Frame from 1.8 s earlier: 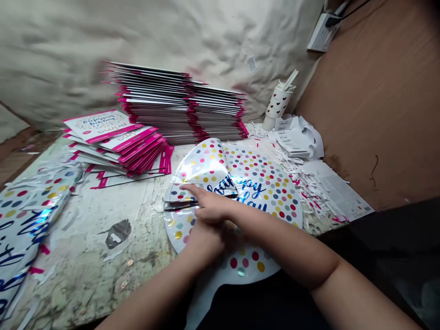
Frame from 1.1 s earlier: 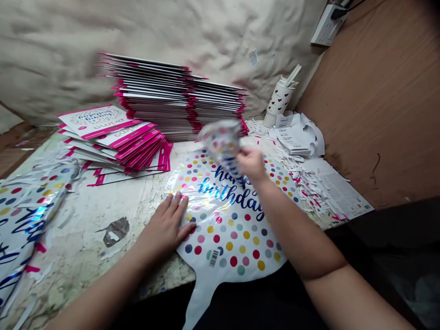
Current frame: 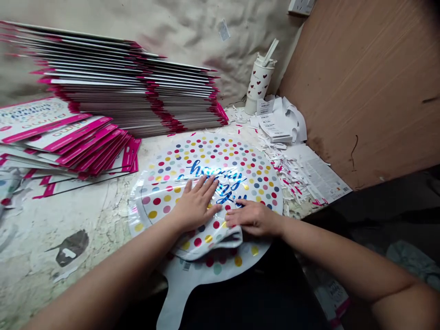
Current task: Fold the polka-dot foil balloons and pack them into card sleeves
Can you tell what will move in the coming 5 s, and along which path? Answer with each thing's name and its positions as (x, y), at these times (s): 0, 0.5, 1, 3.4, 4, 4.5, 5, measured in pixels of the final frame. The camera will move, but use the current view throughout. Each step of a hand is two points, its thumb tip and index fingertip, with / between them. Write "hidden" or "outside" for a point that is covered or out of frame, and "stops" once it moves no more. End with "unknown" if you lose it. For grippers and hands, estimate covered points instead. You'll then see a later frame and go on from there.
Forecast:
polka-dot foil birthday balloon: (196, 218) (187, 198) (187, 203) (209, 201) (222, 196) (234, 191) (241, 180)
white and pink card sleeve: (318, 175) (318, 175) (318, 175) (326, 172) (244, 201) (234, 229) (205, 240)
left hand: (219, 205)/(218, 182) (167, 215)/(168, 188) (206, 240)/(201, 209) (198, 209)/(195, 200) unknown
right hand: (239, 226)/(228, 228) (220, 177)/(225, 189) (213, 197)/(217, 174) (339, 205)/(325, 185) (229, 240)/(216, 225) (240, 192)/(237, 187) (246, 178)/(247, 176)

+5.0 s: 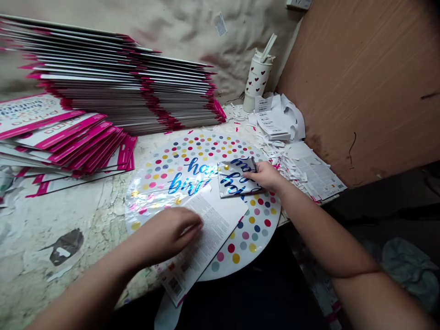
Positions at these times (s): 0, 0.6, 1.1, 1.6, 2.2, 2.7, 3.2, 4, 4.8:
polka-dot foil birthday balloon: (239, 178) (241, 187) (236, 190) hidden hidden hidden hidden hidden hidden
white and pink card sleeve: (201, 238) (203, 243) (201, 244) (205, 242) (204, 221) (219, 246) (223, 246) (200, 189) (197, 183)
left hand: (194, 232)/(202, 219) (215, 203)/(216, 204) (219, 207)/(219, 208) (215, 205)/(217, 204) (191, 212)/(173, 174) (193, 218)/(193, 240) (195, 218)/(197, 244) unknown
right hand: (243, 176)/(244, 174) (247, 188)/(245, 183) (228, 183)/(237, 179) (230, 194)/(227, 194) (224, 203)/(218, 173) (202, 215)/(201, 219) (205, 217)/(205, 221) (219, 233)/(195, 218) (199, 201)/(184, 194)

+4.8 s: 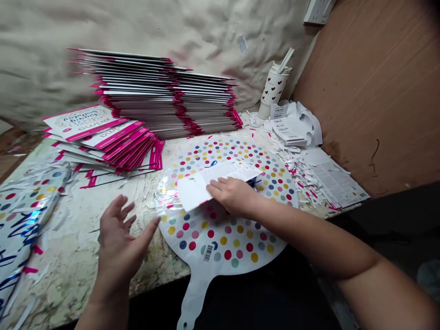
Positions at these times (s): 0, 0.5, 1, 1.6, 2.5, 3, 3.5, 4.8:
polka-dot foil birthday balloon: (223, 215) (223, 215) (223, 215) (223, 215) (223, 215) (223, 215) (230, 192) (227, 196)
white and pink card sleeve: (219, 182) (227, 211) (222, 201) (214, 202) (233, 189) (140, 23) (160, 56) (160, 56)
left hand: (159, 218)/(128, 194) (221, 256)/(229, 244) (210, 227)/(203, 216) (208, 225)/(212, 223) (210, 218)/(213, 189) (103, 39)/(99, 27) unknown
right hand: (221, 198)/(208, 191) (245, 256)/(239, 242) (241, 237)/(228, 220) (227, 237)/(220, 227) (284, 206)/(279, 179) (276, 153)/(275, 140) (266, 198)/(258, 193) (256, 232)/(250, 237)

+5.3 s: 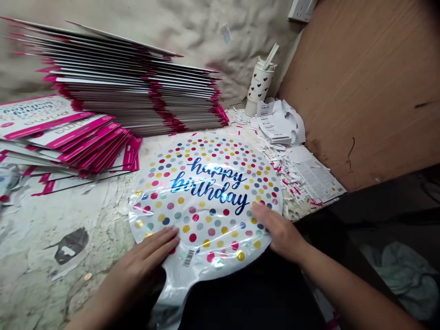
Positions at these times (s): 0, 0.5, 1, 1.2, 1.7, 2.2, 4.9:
polka-dot foil birthday balloon: (206, 202) (202, 164) (196, 168) (205, 165) (201, 163) (198, 170) (173, 150)
left hand: (157, 257)/(181, 236) (136, 174)/(133, 173) (168, 220)/(158, 195) (162, 226)/(153, 198) (158, 204)/(160, 190) (133, 207)/(141, 202) (211, 298)/(225, 249)
right hand: (267, 229)/(251, 210) (262, 156)/(261, 162) (230, 157)/(235, 150) (191, 203)/(192, 176) (232, 173)/(224, 171) (257, 169)/(252, 172) (168, 155)/(168, 158)

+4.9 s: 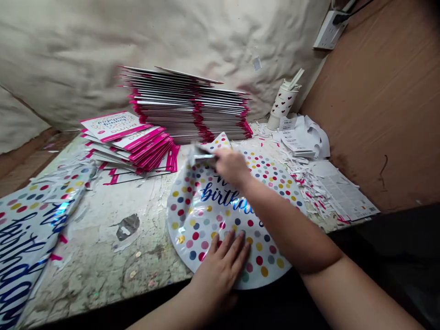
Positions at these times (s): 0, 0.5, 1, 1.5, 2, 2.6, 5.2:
polka-dot foil birthday balloon: (210, 156) (224, 181) (237, 203) (238, 211) (234, 196) (235, 199) hidden
left hand: (237, 293)/(250, 250) (236, 270)/(247, 229) unknown

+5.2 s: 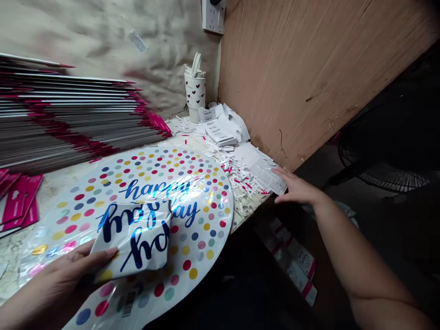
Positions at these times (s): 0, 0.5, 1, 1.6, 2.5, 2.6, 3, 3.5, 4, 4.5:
polka-dot foil birthday balloon: hidden hidden (171, 241) (189, 194) (189, 215) (188, 215) (184, 220) hidden hidden hidden
white and pink card sleeve: (261, 169) (216, 187) (193, 263) (141, 285) (147, 303) (145, 303) (148, 302) (155, 235) (174, 261) (181, 263)
right hand: (277, 193)/(271, 174) (241, 233)/(229, 219) (185, 239)/(179, 223) (194, 192)/(197, 187) (187, 221)/(188, 215) (178, 215)/(183, 213) (173, 220)/(176, 213) (163, 236)/(163, 206) (170, 201)/(171, 207) (157, 242)/(157, 246)

